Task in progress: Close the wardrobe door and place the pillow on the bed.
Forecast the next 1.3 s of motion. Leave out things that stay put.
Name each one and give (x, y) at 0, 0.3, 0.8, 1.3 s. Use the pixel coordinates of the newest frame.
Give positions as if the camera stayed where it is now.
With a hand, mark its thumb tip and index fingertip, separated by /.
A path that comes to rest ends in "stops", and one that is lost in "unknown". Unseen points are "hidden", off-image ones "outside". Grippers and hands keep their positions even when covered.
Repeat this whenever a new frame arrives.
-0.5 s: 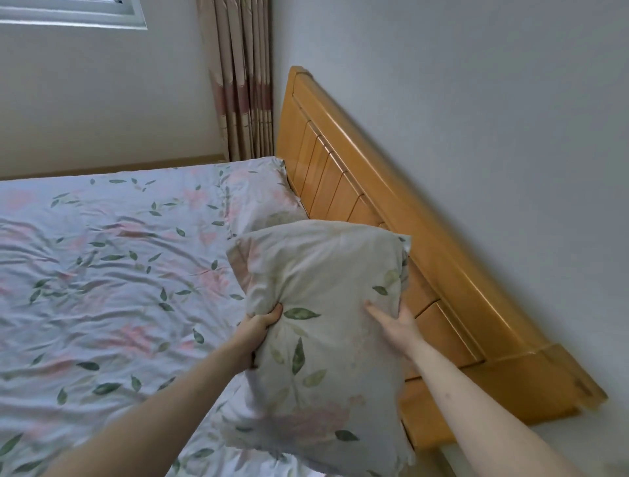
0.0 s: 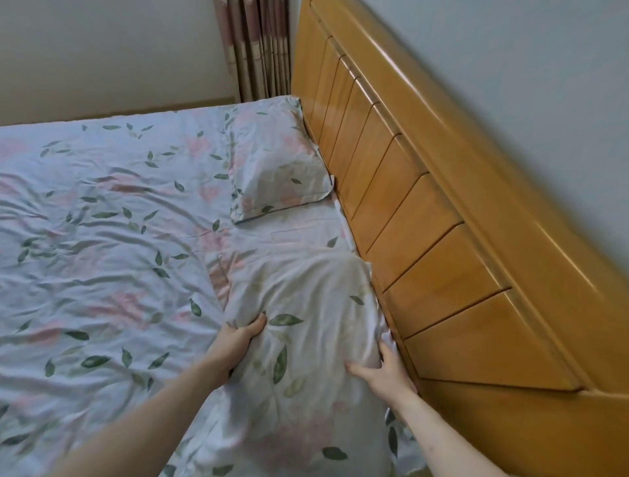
floral pillow: (300, 364) (305, 315) (300, 296) (303, 293)
left hand: (268, 315)/(255, 315) (280, 273)/(264, 274) (280, 316)/(255, 310) (288, 330)/(285, 329)
right hand: (342, 362)/(361, 339) (345, 298)/(363, 278) (335, 319)/(354, 299) (358, 310)/(358, 309)

